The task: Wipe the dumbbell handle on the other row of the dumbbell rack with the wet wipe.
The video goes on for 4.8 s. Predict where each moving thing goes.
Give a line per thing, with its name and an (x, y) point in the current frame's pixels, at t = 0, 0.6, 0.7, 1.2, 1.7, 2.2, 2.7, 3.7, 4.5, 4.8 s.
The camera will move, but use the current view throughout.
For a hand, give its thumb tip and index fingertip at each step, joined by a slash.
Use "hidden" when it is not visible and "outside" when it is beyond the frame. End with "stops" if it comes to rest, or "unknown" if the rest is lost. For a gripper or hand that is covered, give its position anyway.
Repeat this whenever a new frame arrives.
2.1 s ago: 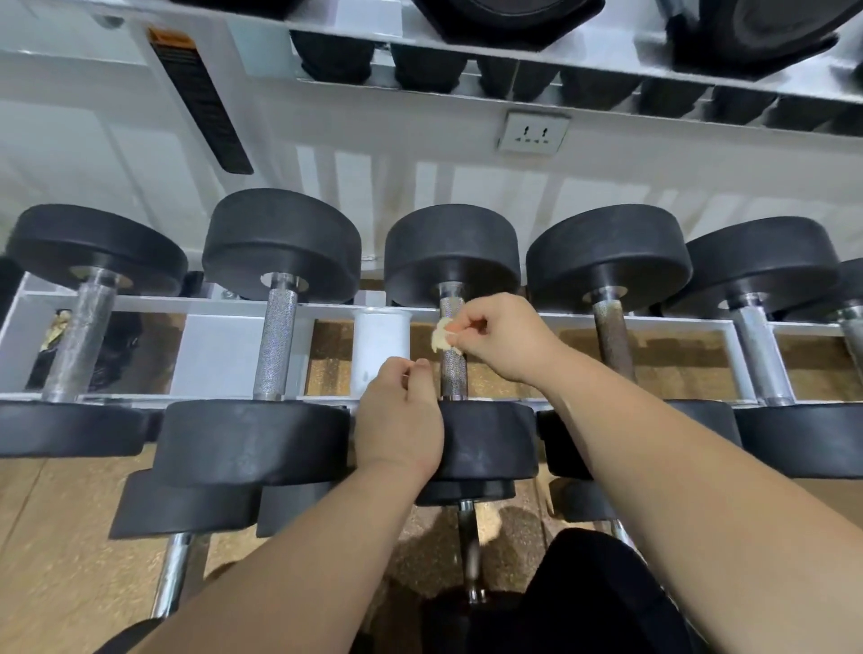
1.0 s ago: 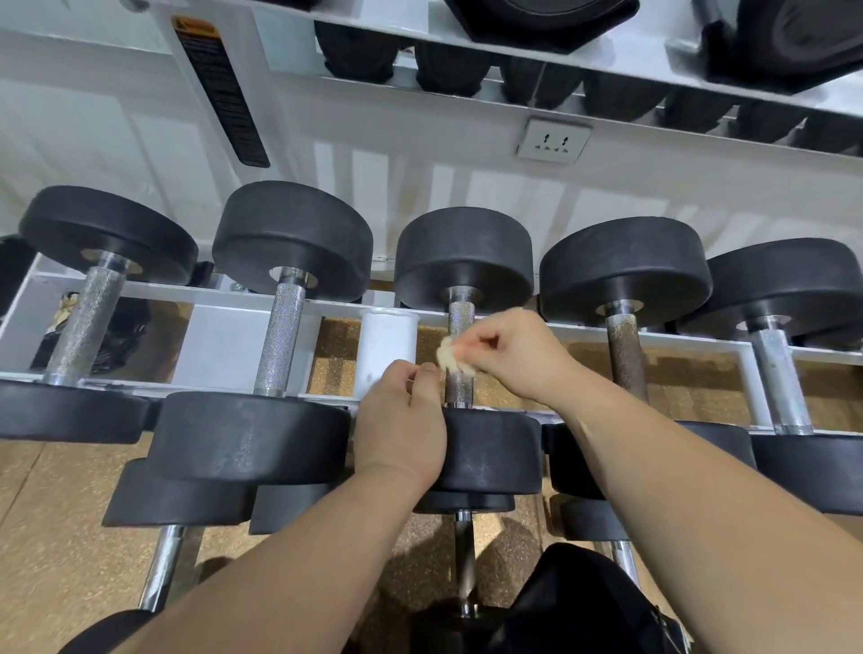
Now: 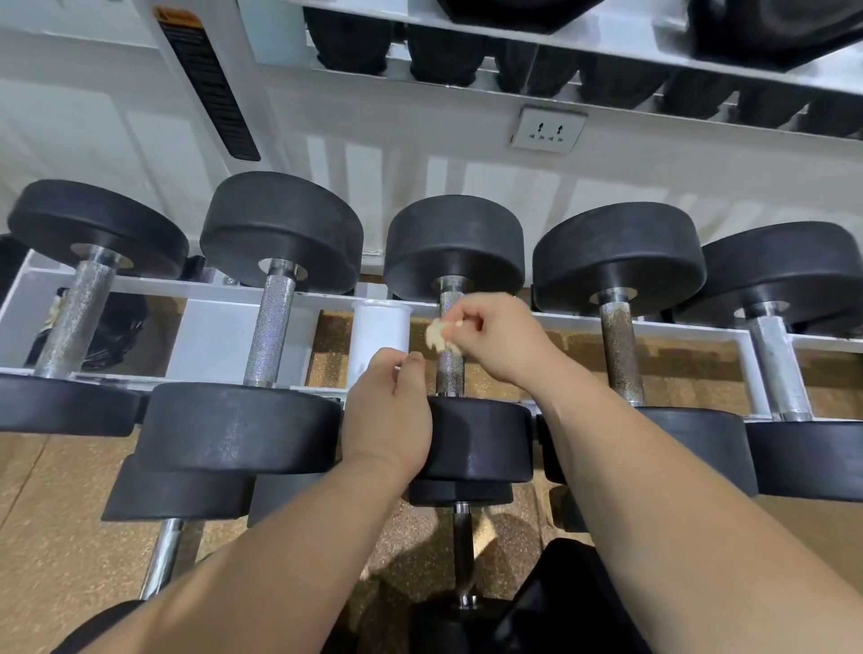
small crumpled yellowish wet wipe: (438, 336) (434, 309) (435, 312) (437, 324) (433, 335) (428, 354) (437, 334) (455, 305) (448, 354) (456, 301)
left hand: (411, 352)/(421, 372) (421, 361)/(407, 346) (429, 361)/(403, 346) (435, 392)/(386, 354) (431, 405)/(389, 350) (431, 402)/(396, 351) (441, 397)/(405, 356) (513, 389)/(455, 354) (508, 399)/(454, 347) (511, 399)/(449, 348)
right hand: (449, 332)/(447, 332) (441, 301)/(438, 305) (443, 309)/(438, 311) (447, 320)/(429, 322) (431, 336)/(432, 341) (432, 346)/(428, 349) (442, 340)/(435, 333) (466, 299)/(471, 306) (451, 366)/(462, 364) (455, 303)/(468, 312)

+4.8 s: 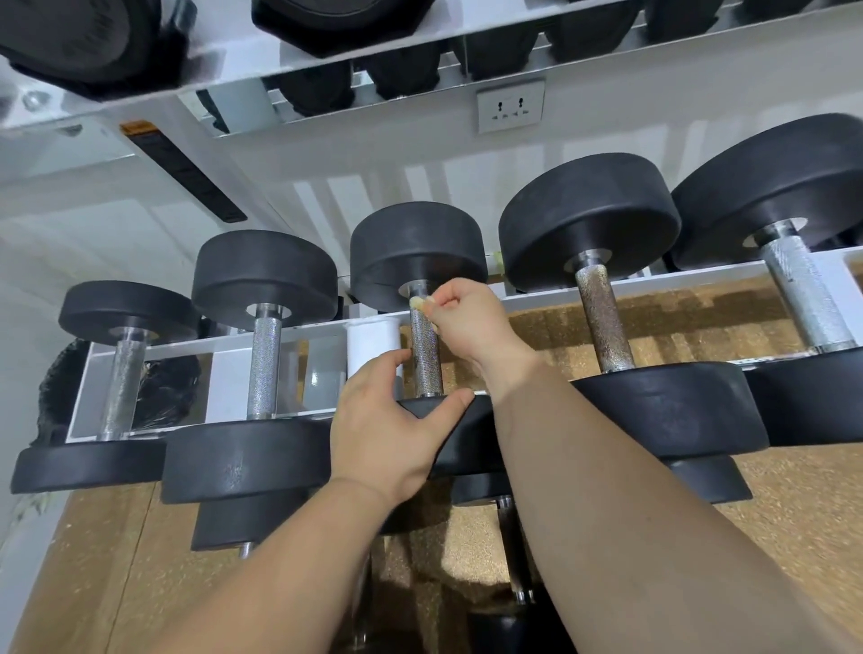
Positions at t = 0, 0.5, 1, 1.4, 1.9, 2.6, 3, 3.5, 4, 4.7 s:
small crumpled yellowish wet wipe: (418, 305) (415, 304) (422, 307) (431, 312) (418, 304) (411, 353) (407, 351) (334, 348) (272, 358) (223, 387)
left hand: (467, 391)/(411, 352) (468, 390)/(410, 346) (469, 400)/(385, 333) (469, 397)/(388, 332) (468, 399)/(387, 333) (467, 397)/(387, 327) (457, 387)/(388, 329) (323, 359)/(336, 347) (277, 368)/(277, 368) (219, 395)/(211, 393)
right hand: (419, 306)/(431, 312) (418, 300)/(430, 315) (429, 302)/(431, 312) (436, 311)/(432, 320) (422, 299)/(430, 311) (413, 352)/(419, 351) (410, 355)/(418, 352) (340, 335)/(335, 346) (287, 340)/(279, 353) (231, 386)/(224, 389)

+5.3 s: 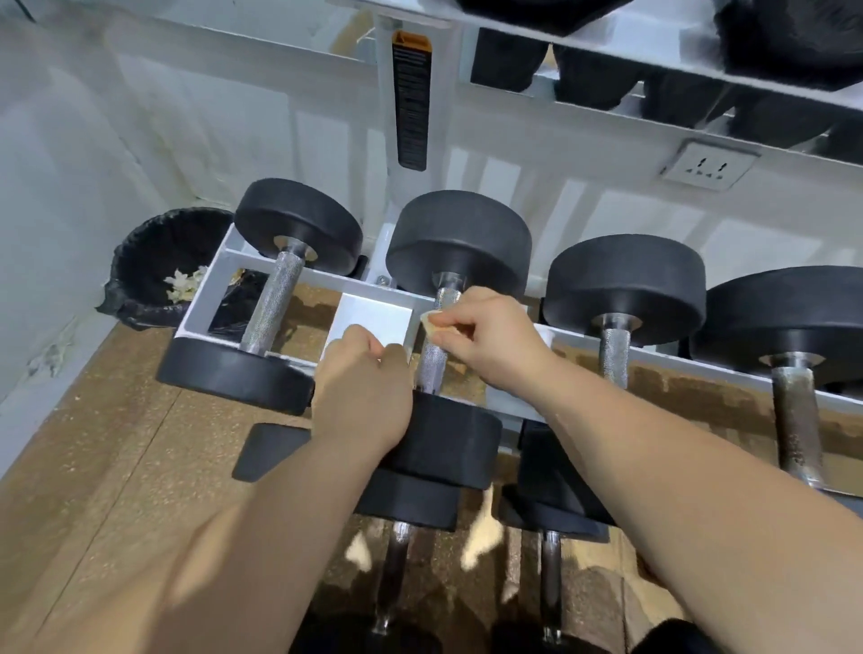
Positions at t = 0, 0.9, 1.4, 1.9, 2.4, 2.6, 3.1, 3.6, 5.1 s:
small crumpled yellowish wet wipe: (431, 321) (428, 332) (427, 341) (435, 310) (437, 300) (422, 359) (426, 353) (435, 322) (436, 297)
left hand: (383, 346)/(383, 361) (384, 348)/(361, 353) (387, 348)/(362, 354) (389, 350)/(362, 355) (385, 355)/(369, 360) (386, 351)/(369, 358) (385, 356)/(372, 366) (383, 356)/(392, 373) (382, 355)/(383, 373)
right hand: (436, 330)/(436, 331) (449, 350)/(428, 332) (433, 336)/(421, 330) (452, 313)/(433, 309) (453, 300)/(431, 294) (443, 362)/(419, 355) (445, 353)/(419, 346) (457, 321)/(432, 315) (451, 305)/(432, 293)

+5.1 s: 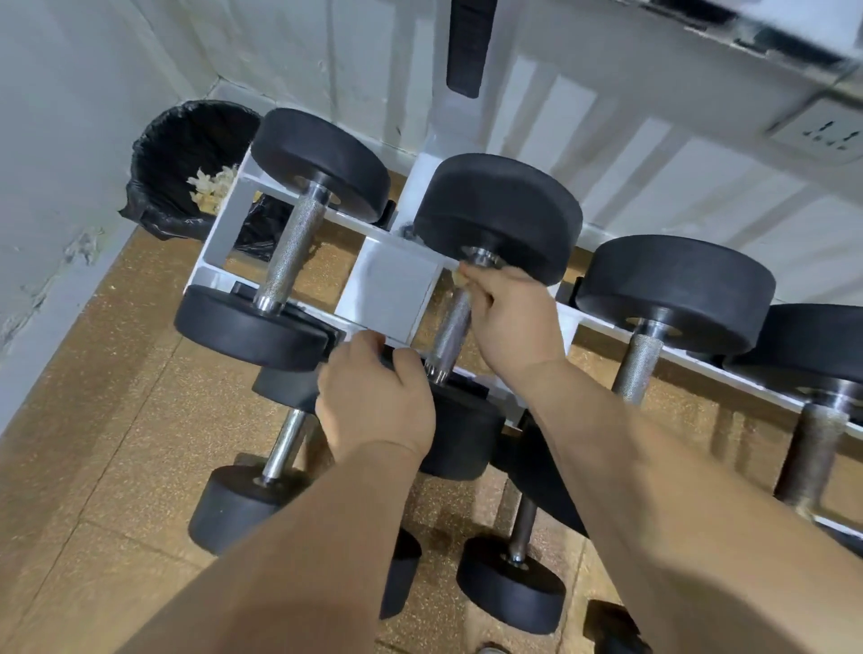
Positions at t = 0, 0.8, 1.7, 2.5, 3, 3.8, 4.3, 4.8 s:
small crumpled yellowish wet wipe: (461, 275) (456, 271) (456, 297) (439, 294) (428, 335) (445, 288) (436, 302) (426, 334)
left hand: (393, 344)/(393, 354) (397, 353)/(389, 350) (409, 355)/(390, 351) (408, 349)/(389, 353) (409, 351)/(390, 354) (406, 352)/(390, 353) (396, 351)/(391, 354) (394, 349)/(391, 352)
right hand: (476, 287)/(457, 269) (462, 275)/(461, 254) (450, 303)/(449, 290) (449, 289)/(443, 291) (439, 339)/(438, 345) (451, 283)/(447, 284) (438, 314)/(440, 319) (432, 343)/(421, 337)

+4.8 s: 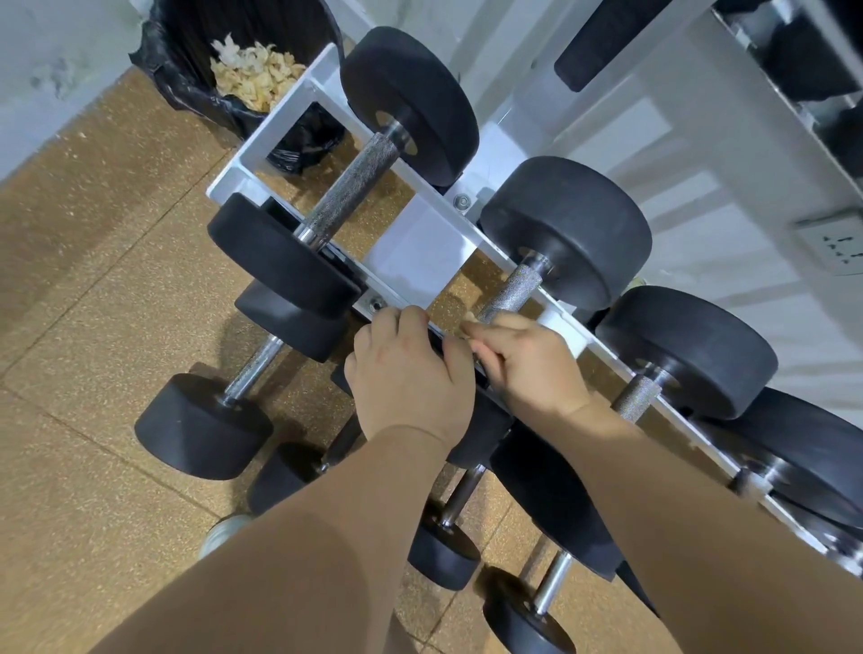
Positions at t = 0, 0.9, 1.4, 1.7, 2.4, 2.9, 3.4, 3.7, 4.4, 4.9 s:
small crumpled yellowish wet wipe: (468, 324) (476, 333) (503, 331) (525, 310) (482, 348) (487, 335) (478, 340) (491, 287) (348, 188) (361, 149)
left hand: (448, 336)/(429, 330) (480, 341)/(440, 333) (478, 342)/(438, 324) (453, 335)/(433, 329) (462, 345)/(440, 353) (462, 347)/(445, 353) (469, 340)/(445, 350) (454, 335)/(448, 316) (298, 174)/(309, 174) (299, 189)/(305, 198)
right hand: (472, 335)/(461, 324) (488, 341)/(478, 335) (499, 325)/(508, 328) (531, 300)/(531, 307) (490, 342)/(490, 343) (505, 333)/(497, 326) (484, 338)/(483, 341) (494, 283)/(494, 280) (345, 188)/(349, 185) (363, 148)/(365, 151)

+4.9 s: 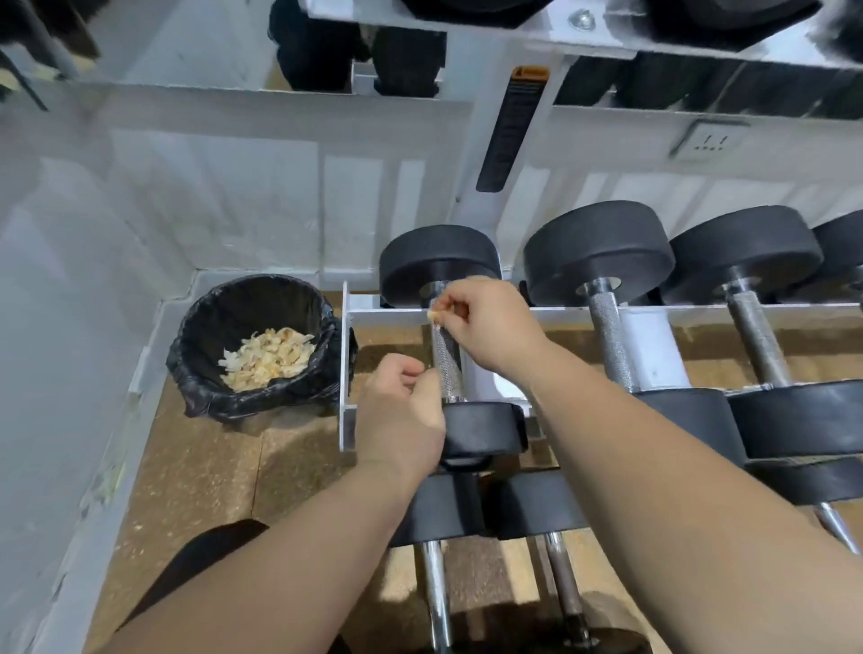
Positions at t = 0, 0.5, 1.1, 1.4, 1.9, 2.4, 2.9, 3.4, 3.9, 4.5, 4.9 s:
small crumpled yellowish wet wipe: (434, 316) (429, 317) (434, 342) (431, 324) (436, 317) (439, 317) (439, 309) (429, 313) (428, 316) (429, 362) (427, 318)
left hand: (434, 369)/(431, 376) (423, 383)/(408, 365) (424, 381)/(409, 361) (425, 383)/(407, 358) (428, 378)/(404, 359) (428, 378)/(403, 362) (425, 381)/(398, 367) (425, 380)/(393, 367) (425, 381)/(391, 370) (408, 384)/(393, 376) (385, 393)/(391, 378)
right hand: (436, 313)/(438, 315) (429, 316)/(437, 320) (433, 343)/(434, 345) (434, 325)/(431, 324) (439, 329)/(435, 313) (453, 317)/(442, 314) (445, 312)/(446, 307) (432, 315)/(433, 305) (432, 316)/(427, 313) (432, 365)/(437, 366) (431, 314)/(430, 314)

